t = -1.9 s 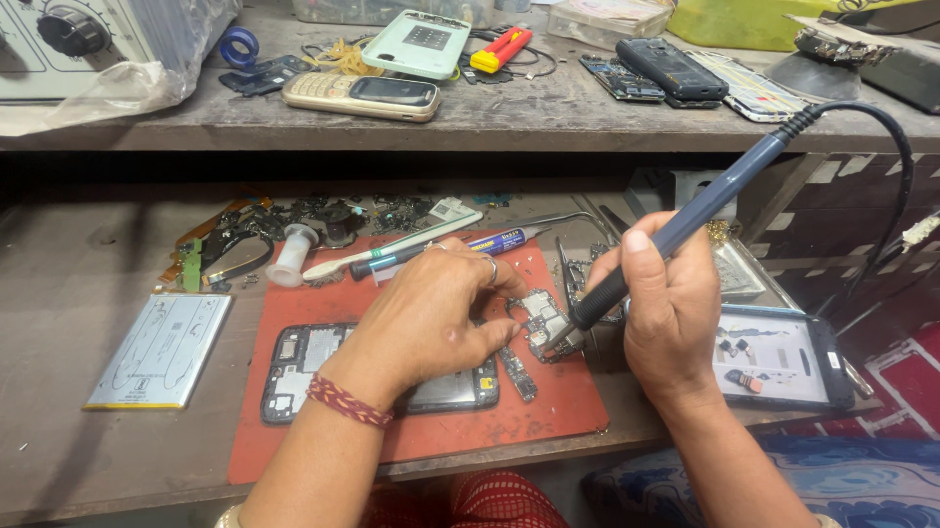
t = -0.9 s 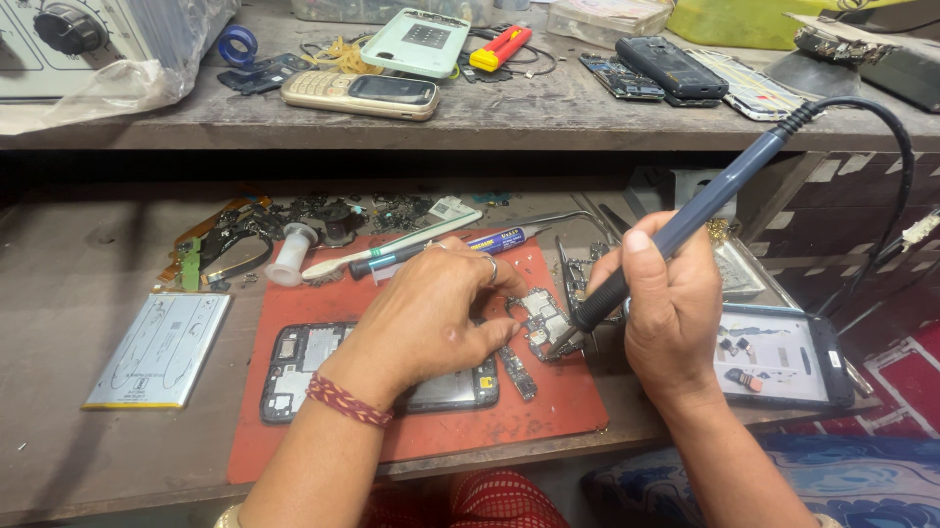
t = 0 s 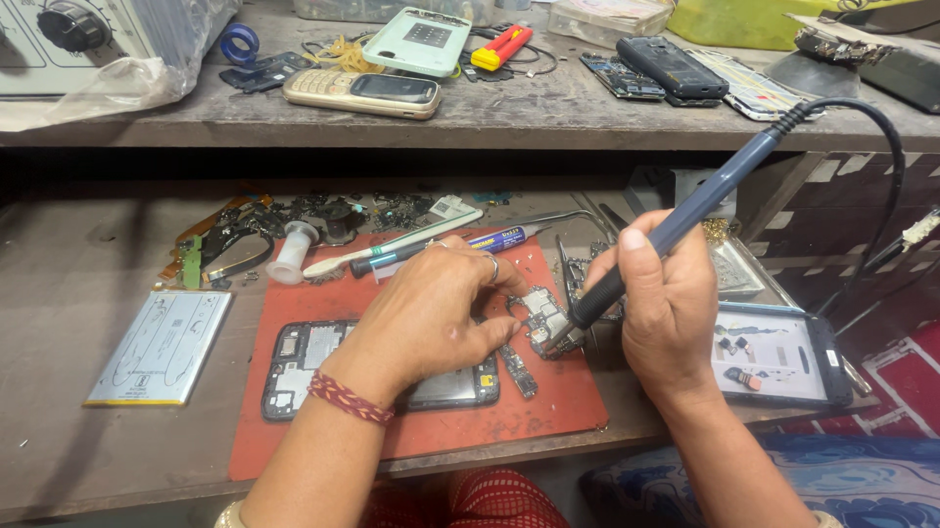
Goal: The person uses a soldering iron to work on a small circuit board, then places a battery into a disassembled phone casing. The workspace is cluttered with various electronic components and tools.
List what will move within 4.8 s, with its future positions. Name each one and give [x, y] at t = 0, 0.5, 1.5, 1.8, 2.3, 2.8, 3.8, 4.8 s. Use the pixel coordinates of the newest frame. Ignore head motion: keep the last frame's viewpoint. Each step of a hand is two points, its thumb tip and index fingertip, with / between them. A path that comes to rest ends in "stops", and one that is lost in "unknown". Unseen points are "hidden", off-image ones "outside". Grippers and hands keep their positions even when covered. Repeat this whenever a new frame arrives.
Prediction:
left hand: [505, 328]/[512, 292] [506, 328]/[514, 291] [497, 305]/[520, 290] [496, 300]/[521, 291] [498, 303]/[519, 293] [497, 302]/[521, 292] [499, 308]/[521, 293] [500, 312]/[521, 294]
right hand: [634, 232]/[629, 237] [638, 226]/[633, 233] [645, 220]/[639, 230] stops

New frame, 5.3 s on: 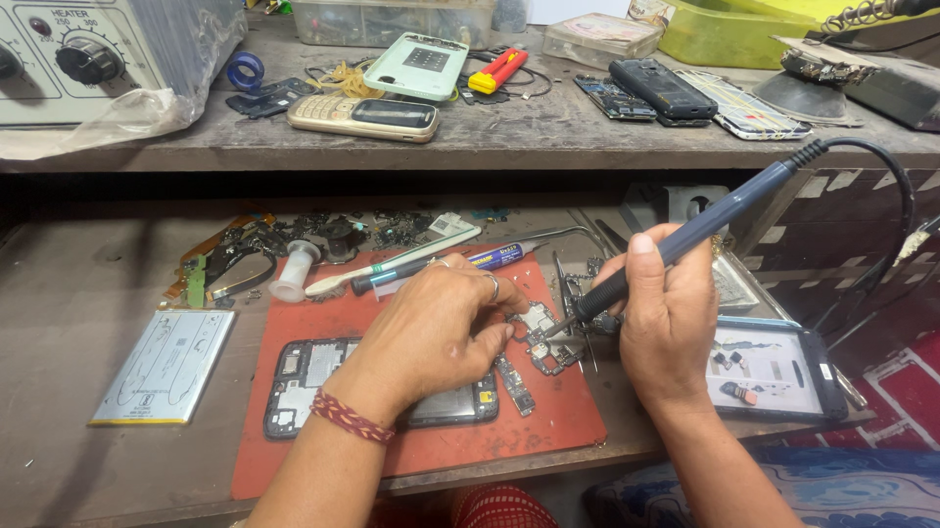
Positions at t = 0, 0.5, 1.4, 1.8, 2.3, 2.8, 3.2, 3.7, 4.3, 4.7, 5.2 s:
blue-grey soldering iron: [686, 238] [685, 240] [686, 239] [684, 241] [686, 240] [680, 238] [679, 239] [682, 239] [700, 243] stops

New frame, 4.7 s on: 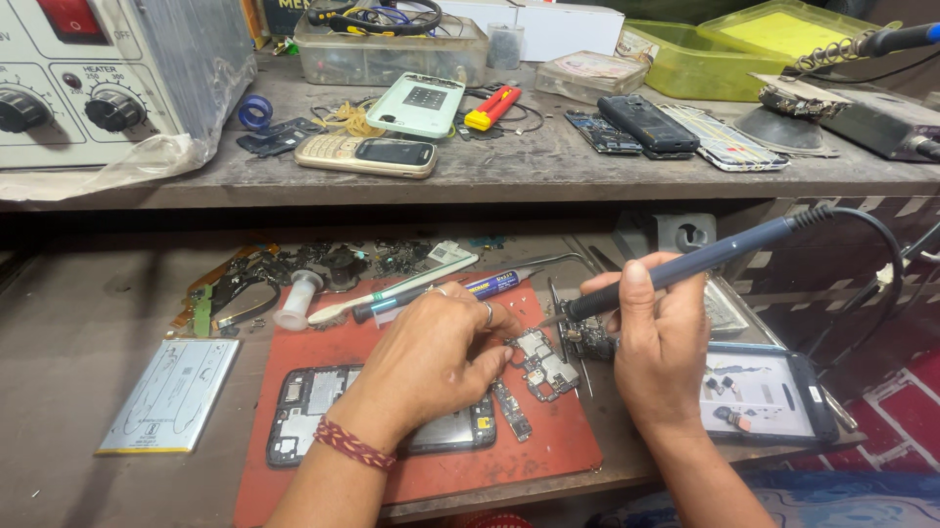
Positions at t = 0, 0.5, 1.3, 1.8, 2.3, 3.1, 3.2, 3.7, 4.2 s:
left hand: [503, 353]/[512, 332] [504, 356]/[513, 338] [504, 356]/[515, 339] [508, 359]/[514, 341] [513, 371]/[522, 356] stops

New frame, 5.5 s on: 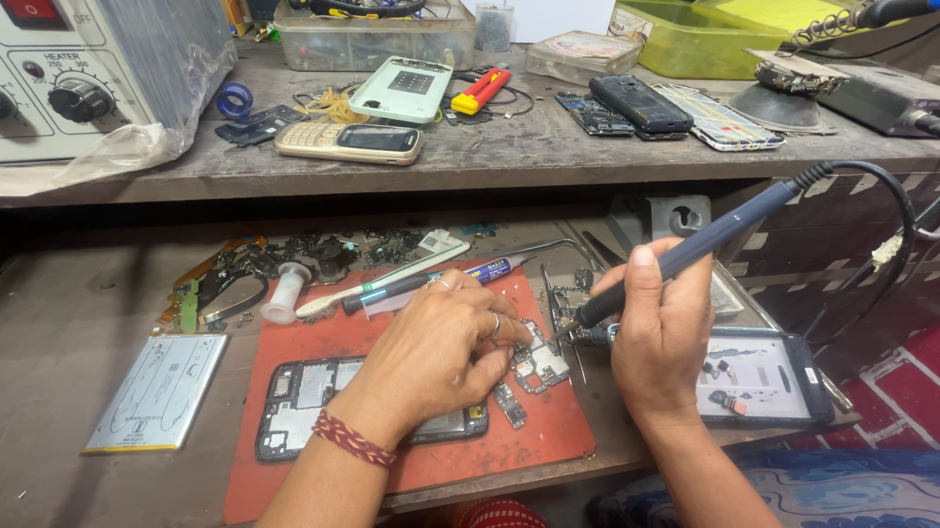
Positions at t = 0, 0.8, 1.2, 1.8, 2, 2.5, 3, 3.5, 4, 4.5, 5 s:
blue-grey soldering iron: [687, 252] [696, 256] [686, 247] [636, 263] [630, 275] [627, 275] [626, 275] [650, 266] [854, 139] [876, 117] [827, 138]
left hand: [499, 357]/[520, 341] [490, 307]/[505, 298] [504, 304]/[489, 300] [497, 315]/[496, 304] [499, 320]/[497, 305] [497, 326]/[499, 312] [490, 323]/[500, 318] [493, 318]/[492, 311] [478, 291]/[486, 275] [532, 284]/[531, 275] [599, 289]/[600, 276]
right hand: [645, 250]/[640, 255] [652, 250]/[645, 250] [647, 245]/[635, 247] [611, 263]/[597, 263] [607, 271]/[593, 273] [604, 271]/[591, 274] [603, 271]/[589, 273] [623, 264]/[604, 260] [757, 159]/[745, 165] [777, 138]/[790, 140] [731, 169]/[748, 166]

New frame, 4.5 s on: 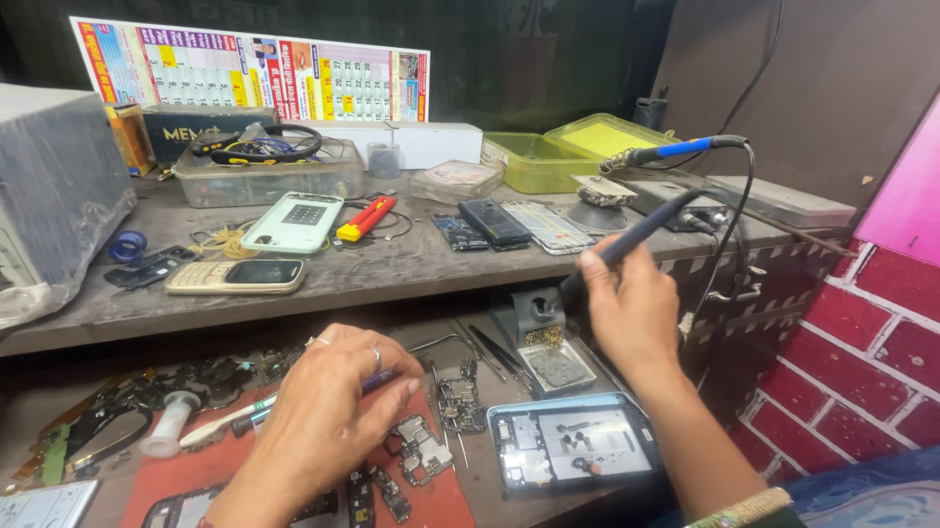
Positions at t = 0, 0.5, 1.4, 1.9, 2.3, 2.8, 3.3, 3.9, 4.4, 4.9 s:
blue-grey soldering iron: [617, 252] [607, 260] [587, 273] [592, 311] stops
flat silver phone battery: [44, 509] [44, 509] [44, 509] [44, 509] [44, 509] [44, 509] [44, 509] [44, 509] [69, 501] [92, 495]
left hand: [408, 388]/[409, 379] [454, 388]/[454, 378] [439, 405]/[440, 388] [429, 407]/[431, 389] [412, 414]/[419, 396] [294, 435]/[306, 414] [222, 474]/[242, 455] outside/[231, 509] [90, 516]/[121, 450] [104, 519]/[90, 457]
right hand: [588, 255]/[599, 254] [570, 274]/[584, 270] [561, 293]/[569, 279] [552, 313]/[573, 277] [553, 347]/[582, 307] [532, 361]/[529, 348] [402, 422]/[393, 403] [324, 499]/[305, 490] [295, 510]/[286, 490] [282, 501]/[280, 479]

